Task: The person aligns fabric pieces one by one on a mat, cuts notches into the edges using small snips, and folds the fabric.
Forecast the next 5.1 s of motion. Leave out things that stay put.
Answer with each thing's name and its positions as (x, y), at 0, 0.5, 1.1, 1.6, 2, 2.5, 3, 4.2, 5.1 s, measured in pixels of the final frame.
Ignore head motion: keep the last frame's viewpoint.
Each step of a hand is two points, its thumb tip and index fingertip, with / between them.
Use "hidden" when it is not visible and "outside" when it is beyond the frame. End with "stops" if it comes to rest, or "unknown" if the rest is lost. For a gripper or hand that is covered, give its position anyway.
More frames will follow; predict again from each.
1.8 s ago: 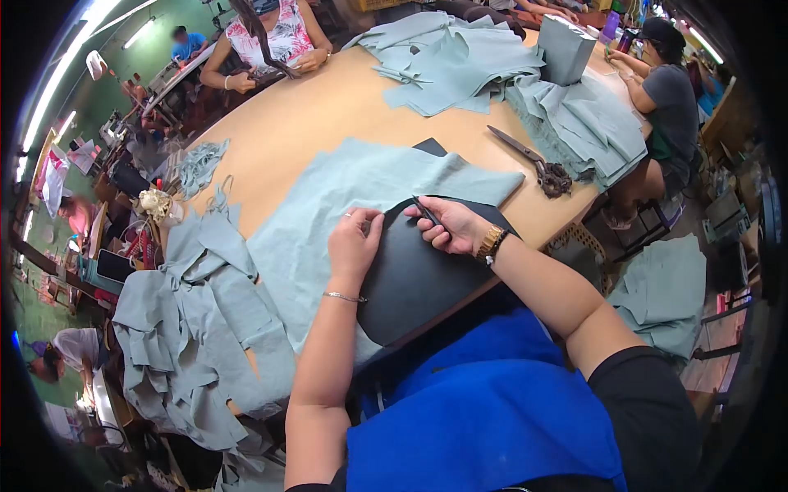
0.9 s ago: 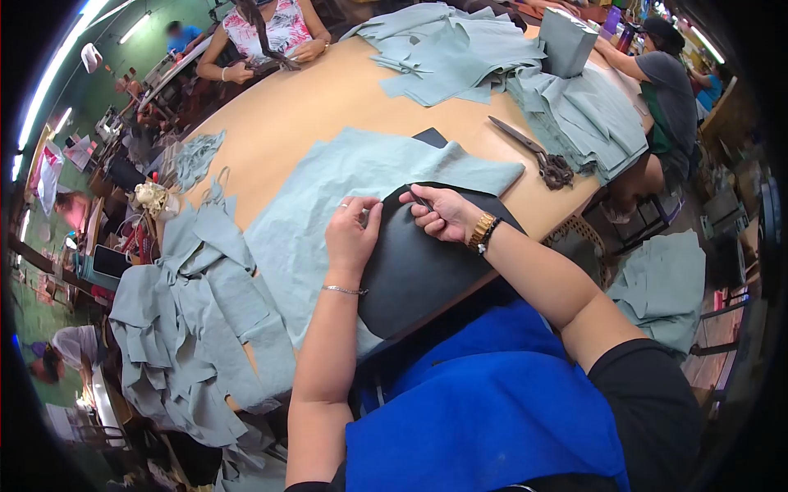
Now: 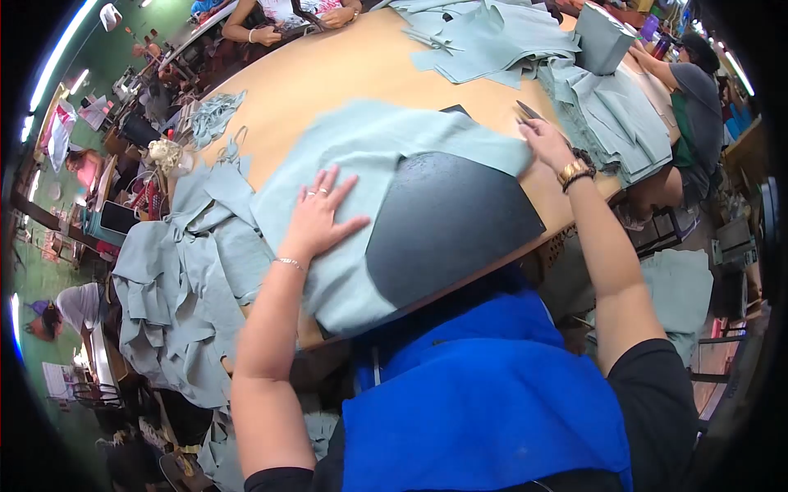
pale green fabric panel: (351, 172) (354, 215) (413, 266) (410, 258) (407, 258) (395, 265) (381, 265) (424, 250) (454, 232)
left hand: (366, 219)/(348, 176) (355, 232)/(324, 186) (437, 232)/(416, 212) (419, 215)/(418, 205) (399, 214)/(408, 210) (392, 219)/(404, 213) (358, 213)/(368, 208) (391, 278)/(384, 227) (419, 228)/(395, 193)
right hand: (517, 126)/(520, 128) (450, 222)/(450, 206) (487, 119)/(477, 105) (438, 198)/(437, 195) (447, 206)/(435, 203) (437, 223)/(421, 207) (426, 225)/(407, 208) (446, 134)/(438, 120) (429, 188)/(414, 170)

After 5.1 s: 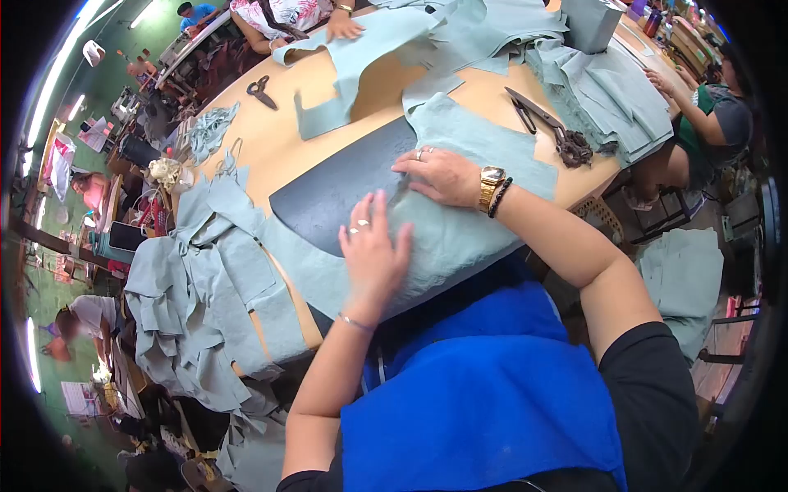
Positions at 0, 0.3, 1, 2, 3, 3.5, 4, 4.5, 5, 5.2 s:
pale green fabric panel: (443, 228) (444, 228) (443, 228) (446, 212) (429, 220) (390, 260) (203, 434) (241, 468) (229, 464) (229, 464)
left hand: (407, 226)/(380, 193) (390, 231)/(388, 217) (387, 240)/(387, 229) (358, 272)/(356, 265) (326, 282)/(334, 277) (348, 330)/(305, 318) (186, 437)/(187, 420) (164, 478)/(167, 488) (194, 424)/(188, 421) (196, 310)/(192, 304)
right hand: (416, 184)/(400, 168) (419, 192)/(407, 175) (422, 209)/(410, 167) (398, 279)/(381, 247) (386, 306)/(354, 267) (404, 288)/(383, 230) (374, 264)/(348, 232) (389, 250)/(370, 228) stops

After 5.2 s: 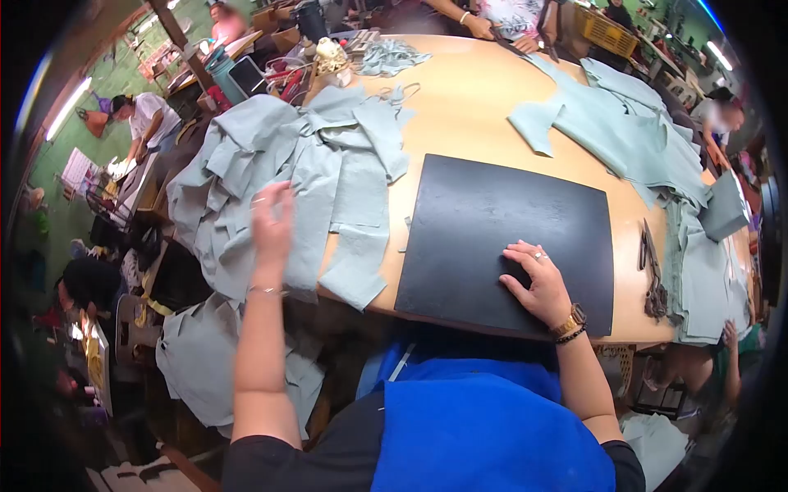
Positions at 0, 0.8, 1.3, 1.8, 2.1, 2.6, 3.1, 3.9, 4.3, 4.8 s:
pale green fabric panel: hidden hidden hidden (249, 133) (249, 133) (251, 129) (253, 109) (455, 176) (543, 188) (581, 215)
pale green fabric piece with long strap: (310, 228) (462, 173) (469, 163) (420, 157) (437, 140) stops
left hand: (289, 193)/(286, 184) (458, 198)/(460, 196) (463, 256)/(465, 241) (339, 198)/(338, 174) (320, 169)/(303, 148) (255, 142)/(246, 130) (240, 77)/(241, 74) (375, 219)/(346, 167) (424, 197)/(426, 192) (524, 301)/(541, 282)
right hand: (505, 279)/(509, 254) (514, 271)/(536, 223) (456, 235)/(447, 187) (458, 226)/(454, 208) (457, 225)/(455, 211) (458, 221)/(456, 214) (456, 217)/(458, 211) (511, 193)/(496, 195) (599, 204)/(581, 195) (545, 301)/(567, 233)

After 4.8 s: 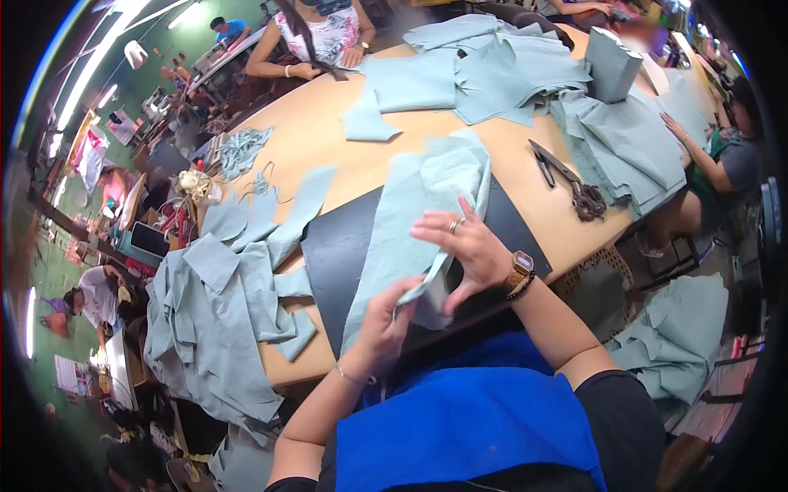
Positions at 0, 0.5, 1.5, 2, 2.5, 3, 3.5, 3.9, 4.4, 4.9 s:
small black thread snips: (544, 170) (544, 170) (544, 170) (544, 170) (544, 170) (543, 169) (465, 229) (402, 289) stops
pale green fabric panel: (419, 209) (432, 191) (473, 216) (434, 224) (394, 224) (402, 212) (384, 225) (383, 224) (380, 224) hidden
left hand: (421, 309)/(426, 284) (402, 303)/(372, 262) (352, 244)/(362, 220) (320, 272)/(318, 250) (333, 270)/(329, 262) (346, 275)/(347, 271) (350, 285)/(340, 267) (346, 283)/(337, 266) (344, 283)/(336, 266) unknown
right hand: (435, 301)/(416, 232) (564, 162)/(565, 160) outside (353, 322)/(340, 290) (394, 168)/(392, 147) (541, 171)/(541, 164) (461, 212)/(448, 231) (393, 271)/(385, 295) stops

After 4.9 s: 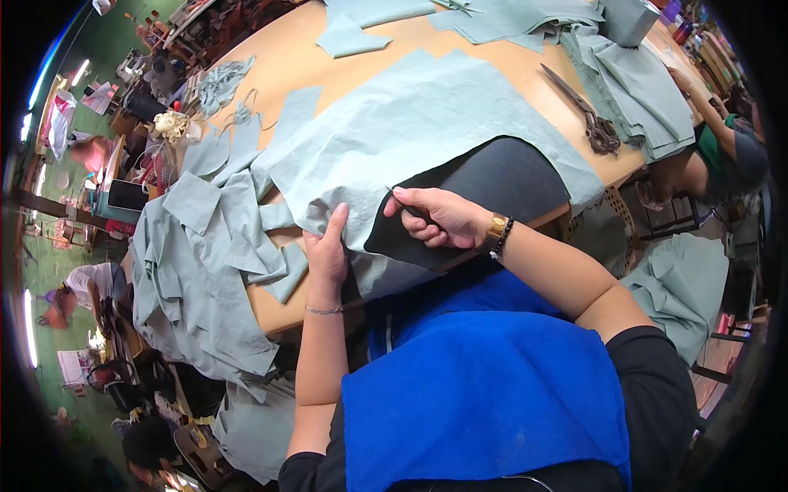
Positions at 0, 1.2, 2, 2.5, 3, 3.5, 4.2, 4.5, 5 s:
small black thread snips: (408, 205) hidden (435, 141) (426, 133) (426, 136) (423, 136) (426, 138) (422, 136) (549, 92)
pale green fabric panel: hidden (375, 150) (328, 132) (325, 134) (319, 135) (318, 137) (322, 133) (329, 127) (342, 136)
right hand: (398, 191)/(393, 216) (409, 176)/(416, 151) (428, 123)/(415, 140) (423, 115)/(412, 132) (423, 117)/(413, 134) (421, 121)/(412, 138) (419, 122)/(412, 138) (416, 119)/(407, 135) (533, 99)/(540, 83)

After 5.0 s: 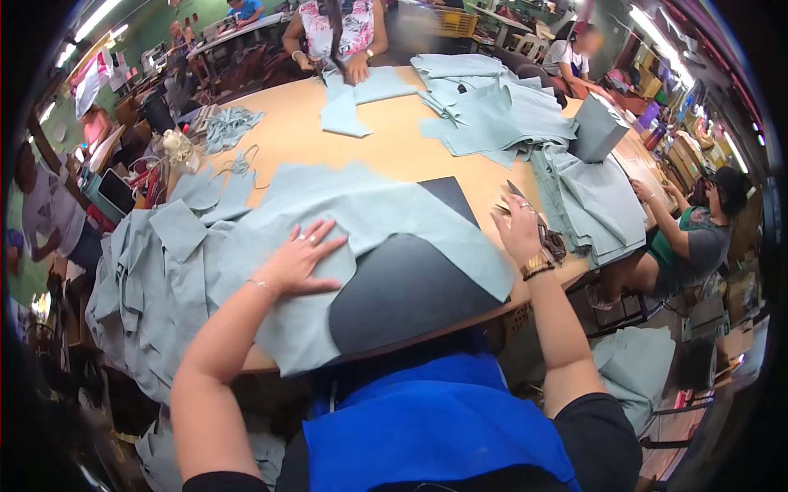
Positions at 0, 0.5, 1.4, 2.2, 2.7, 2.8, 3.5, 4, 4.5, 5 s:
pale green fabric panel: (326, 219) (352, 248) (363, 287) (365, 293) (364, 296) (365, 297) (351, 287) (370, 297) stops
left hand: (339, 288)/(341, 240) (359, 269)/(336, 226) (426, 281)/(412, 251) (396, 263)/(400, 258) (389, 264)/(400, 259) (387, 266)/(400, 252) (389, 341)/(375, 301) (400, 278)/(403, 252) (396, 272)/(401, 264) (390, 273)/(399, 266)
right hand: (493, 213)/(502, 200) (459, 259)/(460, 237) (431, 254)/(421, 241) (436, 253)/(427, 252) (437, 258)/(426, 254) (437, 257)/(426, 253) (435, 250)/(435, 240) (429, 266)/(423, 257) (439, 261)/(429, 258) (437, 275)/(424, 261)

